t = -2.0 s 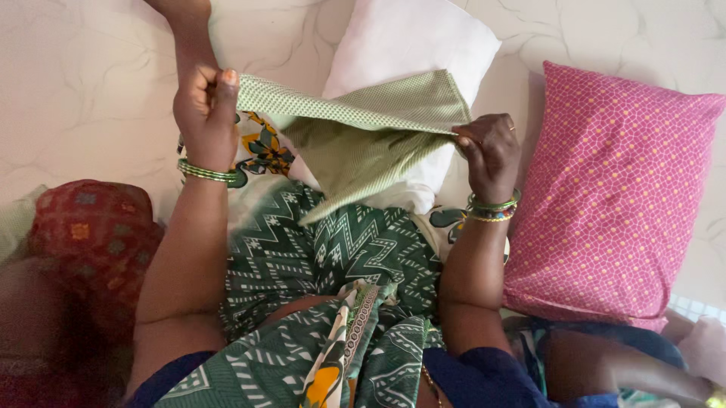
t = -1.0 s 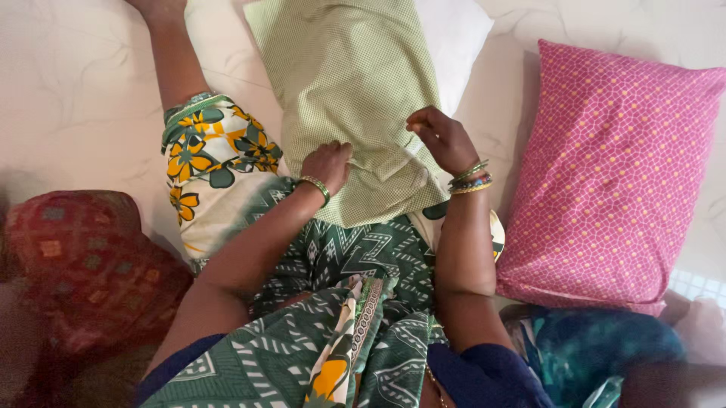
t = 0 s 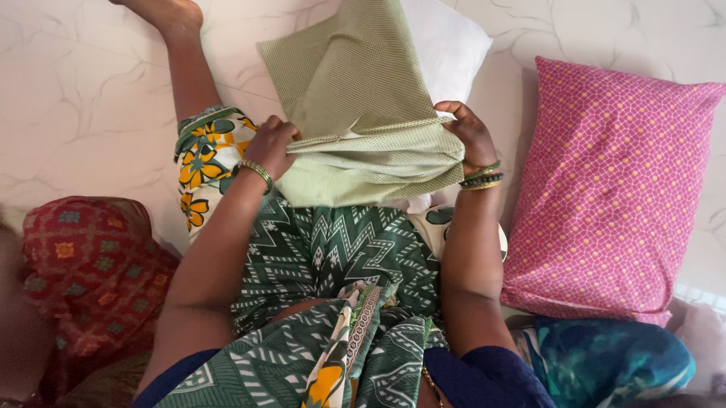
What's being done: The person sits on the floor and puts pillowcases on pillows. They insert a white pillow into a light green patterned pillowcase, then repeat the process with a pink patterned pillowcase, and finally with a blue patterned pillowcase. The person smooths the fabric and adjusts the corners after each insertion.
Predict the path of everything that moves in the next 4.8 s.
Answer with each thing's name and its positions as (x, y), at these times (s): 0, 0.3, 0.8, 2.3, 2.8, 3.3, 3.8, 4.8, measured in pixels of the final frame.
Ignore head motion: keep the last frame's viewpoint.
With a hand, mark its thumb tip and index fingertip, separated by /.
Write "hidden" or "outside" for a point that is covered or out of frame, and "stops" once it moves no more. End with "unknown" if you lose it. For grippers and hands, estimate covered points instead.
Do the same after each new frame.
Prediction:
light green checked pillowcase: (363, 111) (365, 102) (363, 88) (350, 97) (303, 92) (166, 5) (211, 27) (269, 13)
white pillow: (445, 62) (445, 62) (445, 62) (445, 62) (445, 62) (445, 62) (360, 78) (402, 92)
left hand: (298, 153)/(294, 135) (283, 145)/(277, 144) (268, 121)/(284, 114) (316, 159)/(321, 164) (208, 142)/(245, 98) (130, 96)/(102, 42) (254, 80)/(238, 52) (303, 114)/(288, 97)
right hand: (449, 127)/(442, 113) (487, 116)/(482, 88) (473, 115)/(465, 100) (437, 124)/(445, 100) (380, 149)/(380, 147) outside (325, 170)/(286, 133) (365, 12)/outside

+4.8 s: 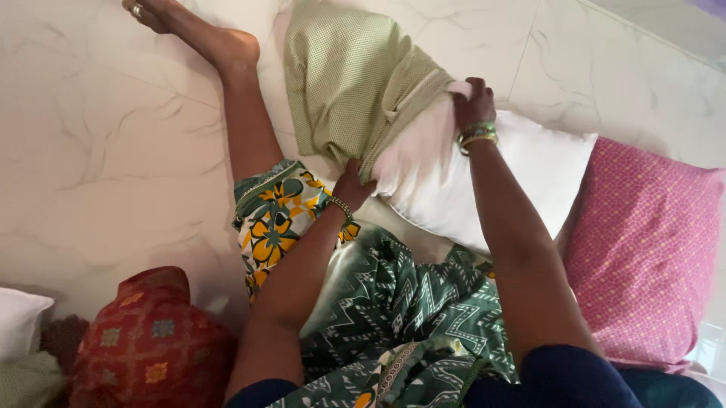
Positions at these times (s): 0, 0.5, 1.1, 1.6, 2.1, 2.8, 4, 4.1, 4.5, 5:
light green checked pillowcase: (357, 82) (360, 90) (353, 97) (361, 100) (427, 78) (399, 121) (378, 144) (378, 143) (461, 101) (381, 149)
white pillow: (482, 176) (489, 161) (472, 161) (470, 187) (548, 174) (478, 207) (493, 203) (497, 207) (541, 202) (469, 214)
left hand: (375, 182)/(360, 162) (393, 196)/(395, 181) (431, 261)/(435, 255) (406, 200)/(396, 189) (397, 177)/(398, 157) (417, 212)/(414, 203) (390, 191)/(398, 212) (393, 194)/(399, 199) (371, 191)/(371, 180) (398, 231)/(401, 215)
right hand: (454, 94)/(470, 81) (390, 185)/(388, 170) (406, 143)/(398, 131) (463, 125)/(484, 114) (476, 170)/(492, 139) (433, 193)/(437, 166) (501, 136)/(529, 114) (485, 146)/(508, 130) (509, 185)/(528, 180) (404, 255)/(404, 242)

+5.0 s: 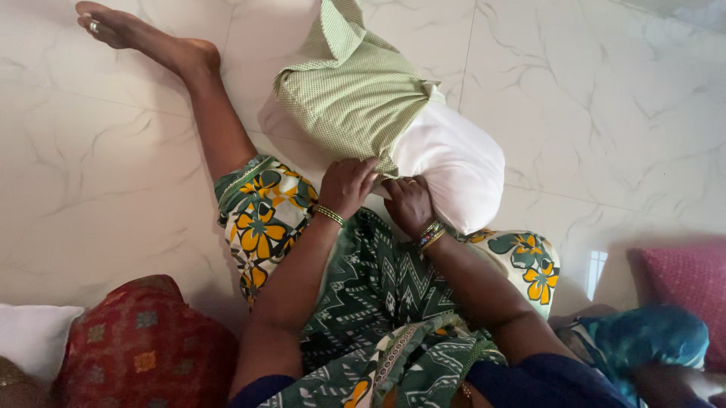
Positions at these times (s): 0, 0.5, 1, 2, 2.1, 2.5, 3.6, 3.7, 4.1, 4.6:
light green checked pillowcase: (349, 96) (358, 90) (335, 122) (302, 131) (297, 129) (354, 108) (397, 149) (422, 154) (433, 124) (438, 120)
white pillow: (445, 159) (442, 156) (430, 152) (418, 180) (425, 164) (460, 194) hidden hidden (424, 208) (422, 199)
left hand: (377, 173)/(377, 158) (374, 188)/(370, 174) (409, 245)/(404, 237) (386, 218)/(388, 220) (387, 217)/(388, 212) (359, 197)/(357, 193) (491, 247)/(494, 240) (513, 269)/(511, 265) (374, 189)/(368, 176) (380, 188)/(376, 175)
right hand: (387, 199)/(385, 185) (395, 164)/(395, 144) (351, 160)/(343, 153) (405, 120)/(420, 110) (421, 121)/(435, 111) (412, 202)/(413, 186) (432, 203)/(426, 194) (440, 192)/(432, 182) (457, 189)/(458, 183) (466, 192)/(473, 183)

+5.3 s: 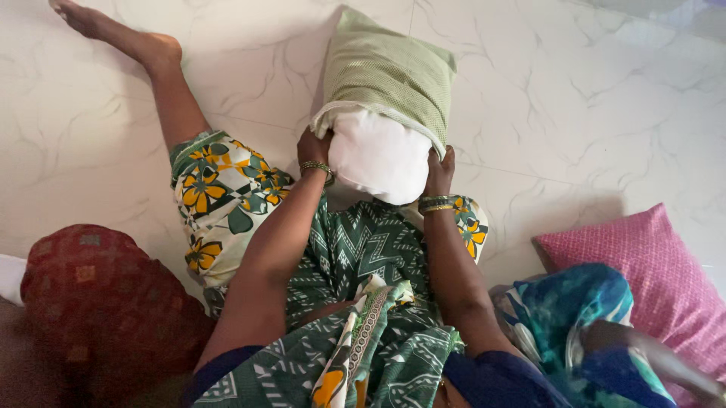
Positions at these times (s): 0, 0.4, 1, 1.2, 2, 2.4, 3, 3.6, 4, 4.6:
light green checked pillowcase: (388, 77) (384, 76) (392, 98) (378, 78) (392, 104) (348, 98) (335, 90) (289, 77) (294, 75) (308, 86)
white pillow: (380, 153) (377, 127) (350, 141) (382, 105) (408, 155) (361, 170) (362, 165) hidden hidden hidden
left hand: (332, 129)/(319, 126) (316, 102)/(321, 103) (310, 135)/(287, 135) (343, 128)/(322, 119) (362, 148)/(347, 150) (312, 190)/(302, 187) (328, 159)/(326, 153) (301, 180)/(298, 171) (327, 178)/(330, 163) (307, 180)/(305, 161)
right hand: (430, 145)/(434, 140) (428, 150)/(443, 132) (398, 151)/(412, 130) (445, 94)/(447, 98) (446, 151)/(448, 158) (416, 147)/(422, 140) (350, 200)/(338, 175) (337, 147)/(333, 142) (375, 146)/(372, 141) (394, 174)/(394, 164)

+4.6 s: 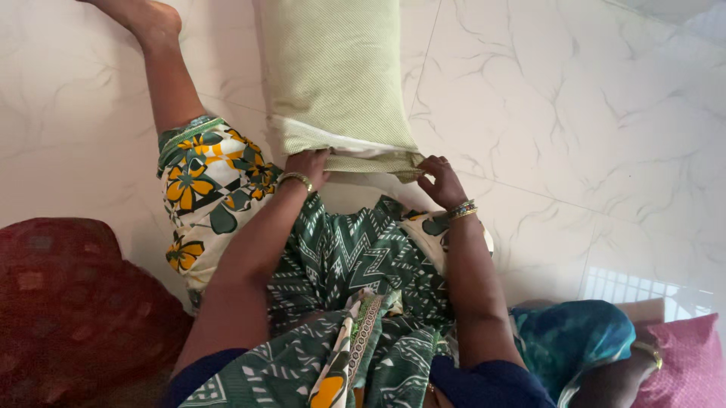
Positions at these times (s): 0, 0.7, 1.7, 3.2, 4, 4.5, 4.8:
light green checked pillowcase: (338, 79) (354, 103) (355, 116) (365, 103) (364, 101) (340, 95) (334, 92)
left hand: (328, 175)/(327, 154) (332, 167)/(326, 163) (348, 205)/(350, 201) (316, 146)/(309, 140) (299, 165)/(290, 155) (307, 166)/(304, 161) (304, 165)/(304, 169)
right hand: (417, 176)/(418, 167) (425, 168)/(424, 159) (434, 162)/(431, 160) (425, 156)/(434, 153) (444, 144)/(454, 137) (376, 167)/(386, 144) (373, 161)/(382, 142)

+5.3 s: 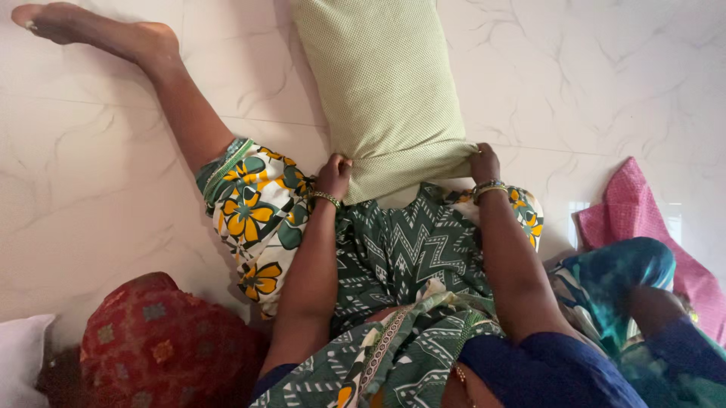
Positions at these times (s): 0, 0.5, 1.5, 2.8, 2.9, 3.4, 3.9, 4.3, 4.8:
light green checked pillowcase: (386, 93) (367, 76) (391, 71) (382, 53) stops
left hand: (352, 162)/(347, 163) (345, 162)/(344, 165) (352, 162)/(353, 164) (357, 160)/(358, 160) (355, 159)/(358, 160) (352, 157)/(355, 160) (354, 158)/(356, 160) (356, 160)/(357, 165) (363, 161)/(362, 162)
right hand: (473, 150)/(473, 143) (342, 99)/(371, 65) (307, 101)/(318, 61) (389, 33)/(410, 14) (391, 44)/(409, 20) (392, 76)/(412, 46) (405, 88)/(431, 59) (325, 124)/(327, 74) (301, 121)/(292, 87)

